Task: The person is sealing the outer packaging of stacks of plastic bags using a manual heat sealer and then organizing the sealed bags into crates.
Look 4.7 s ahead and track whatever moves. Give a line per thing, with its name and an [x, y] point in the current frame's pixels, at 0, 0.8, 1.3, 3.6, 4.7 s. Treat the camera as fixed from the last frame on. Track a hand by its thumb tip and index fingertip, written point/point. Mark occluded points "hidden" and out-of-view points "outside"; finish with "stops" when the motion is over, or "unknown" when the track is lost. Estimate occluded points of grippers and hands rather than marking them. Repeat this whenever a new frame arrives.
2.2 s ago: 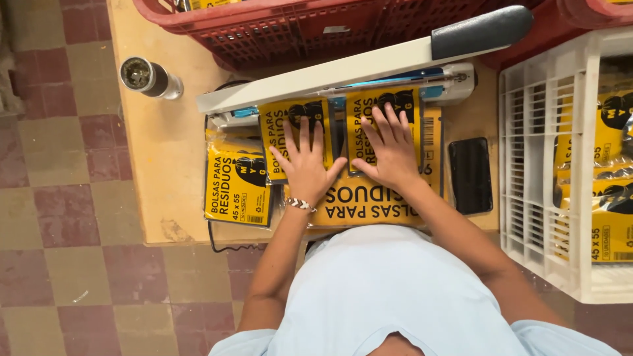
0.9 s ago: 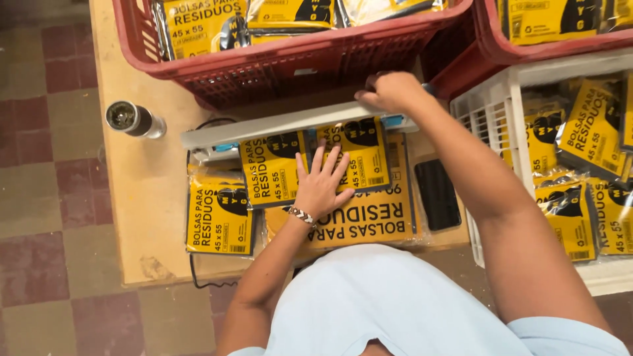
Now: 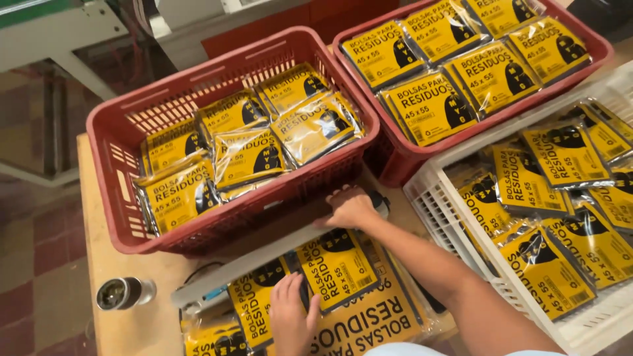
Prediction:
heat sealer lever arm: [282, 247] [287, 246] [284, 243] [299, 236] [299, 236]
small yellow bag pack: [216, 338] [216, 338] [216, 338] [238, 355] outside
left hand: [317, 294]/[300, 277] [254, 311]/[232, 309] [257, 306]/[242, 301] [224, 342]/[192, 352] outside
right hand: [312, 226]/[334, 205] [311, 227]/[333, 207] [319, 204]/[323, 194] [444, 248]/[441, 228] outside/[253, 336]

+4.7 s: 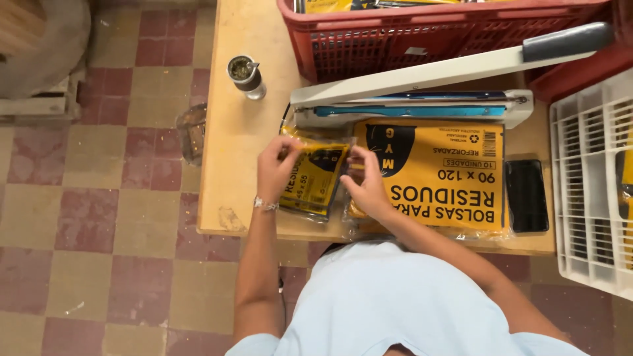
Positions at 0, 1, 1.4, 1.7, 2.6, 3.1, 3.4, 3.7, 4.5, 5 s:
heat sealer lever arm: [450, 69] [450, 69] [450, 69] [450, 69] [450, 69] [446, 67] [405, 92] [406, 92] [406, 92] [415, 91]
small yellow bag pack: [313, 176] [405, 166] [366, 137] [362, 138] stops
small yellow bag pack: hidden [422, 158] [436, 135] [439, 136] [443, 135] stops
left hand: [299, 146]/[299, 147] [377, 148]/[369, 151] [343, 117]/[338, 120] [335, 114]/[332, 118] [330, 119]/[330, 120] [333, 120]/[334, 121] [333, 122]/[330, 123] [341, 128]/[331, 133] [341, 133]/[325, 135] [345, 140]/[338, 137]
right hand: [339, 179]/[349, 147] [452, 140]/[450, 139] [468, 123]/[476, 116] [473, 122]/[483, 111] [479, 120]/[488, 106] [497, 30]/[506, 40] [477, 69]/[479, 73] [456, 81]/[474, 73] [452, 89]/[474, 78] [457, 83]/[477, 75]

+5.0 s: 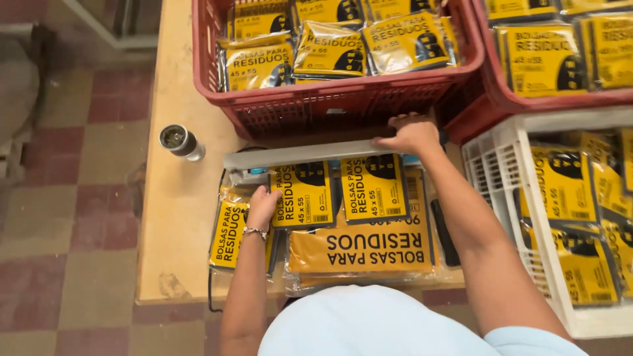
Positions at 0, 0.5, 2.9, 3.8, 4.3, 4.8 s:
heat sealer lever arm: [334, 150] [350, 134] stops
small yellow bag pack: [237, 232] [237, 232] [253, 232] [329, 220] [309, 198] [301, 194]
small yellow bag pack: hidden hidden hidden [346, 215] [372, 189] [372, 188]
left hand: [283, 194]/[278, 192] [284, 190]/[279, 182] [242, 219]/[226, 217] [305, 205]/[307, 204] [275, 177]/[278, 176] [265, 175]/[261, 176]
right hand: [371, 140]/[391, 130] [386, 166]/[395, 165] [474, 198]/[483, 189] [374, 200]/[369, 206] [396, 171]/[404, 161] [397, 168]/[403, 153]

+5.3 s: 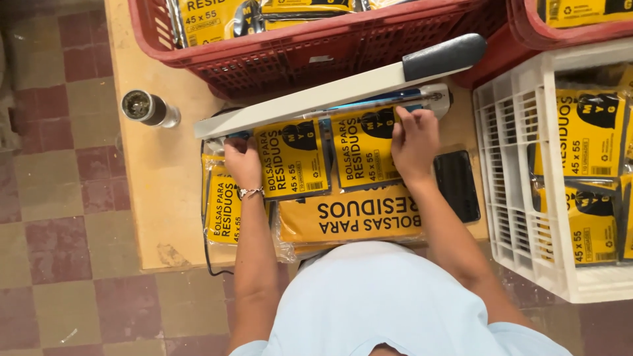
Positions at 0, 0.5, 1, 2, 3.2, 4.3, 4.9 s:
heat sealer lever arm: [341, 90] [330, 100] [317, 110] [323, 109] [335, 104] stops
small yellow bag pack: [292, 157] [294, 156] [292, 161] [295, 161] [311, 186] [493, 247] [533, 252]
small yellow bag pack: [368, 147] [369, 147] [369, 147] [369, 147] [366, 147] [518, 254] [561, 257]
left hand: [251, 139]/[245, 142] [254, 144]/[247, 142] [265, 150]/[256, 152] [270, 158]/[258, 154] [285, 188]/[286, 179] [450, 211]/[456, 206] [507, 220]/[502, 206]
right hand: [401, 120]/[399, 112] [369, 79]/[391, 80] [357, 93]/[379, 78] [357, 94]/[379, 79] [375, 148]/[386, 145] [520, 244]/[526, 236] [542, 241]/[543, 223]

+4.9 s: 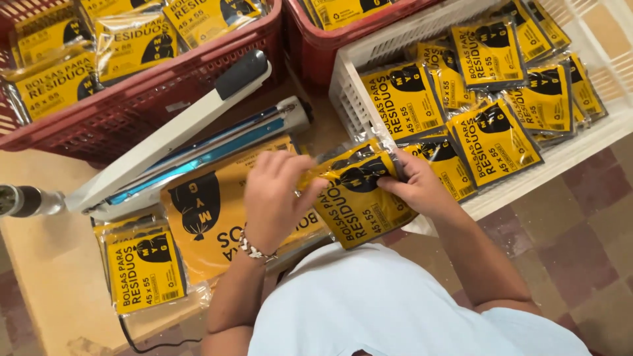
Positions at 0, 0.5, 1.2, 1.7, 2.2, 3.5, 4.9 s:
small yellow bag pack: [363, 195] [364, 203] [374, 185] hidden hidden hidden hidden
small yellow bag pack: [144, 269] [144, 269] [144, 269] [144, 269] [161, 257] [211, 220] [188, 202]
small yellow bag pack: hidden hidden hidden hidden hidden [217, 212] [259, 168]
left hand: [325, 175]/[315, 165] [331, 193]/[327, 179] [336, 165]/[327, 167] [164, 219]/[155, 219] [133, 239]/[114, 240] [161, 205]/[166, 210] [140, 202]/[144, 204]
right hand: [376, 185]/[368, 170] [376, 194]/[373, 188] [389, 173]/[383, 157] unknown

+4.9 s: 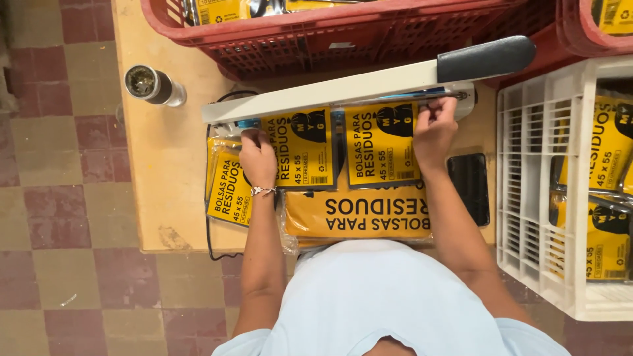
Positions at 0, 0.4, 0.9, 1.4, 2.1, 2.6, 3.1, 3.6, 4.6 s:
heat sealer lever arm: [368, 84] [368, 84] [368, 84] [358, 87] [334, 102] [339, 100] [338, 103] [340, 101] [339, 85]
small yellow bag pack: [300, 148] [299, 148] [301, 149] [301, 149] [299, 152] [301, 152] [299, 152] [301, 152] [345, 167]
small yellow bag pack: [383, 143] [383, 143] [385, 143] [385, 146] [385, 146] [385, 146] [385, 146] [385, 146] [353, 165]
left hand: [258, 133]/[260, 135] [258, 134]/[260, 136] [259, 135]/[261, 136] [261, 136]/[264, 136] [270, 141]/[266, 146] [280, 146]/[263, 142] [283, 144]/[259, 140] [283, 145]/[260, 140] [326, 170]/[316, 148]
right hand: [427, 111]/[430, 107] [424, 109]/[431, 106] [336, 145]/[337, 113] [386, 47]/[405, 48] [372, 93]/[396, 75] [371, 88]/[400, 73] [370, 95]/[399, 72] [370, 94]/[396, 72] [387, 170]/[393, 166]

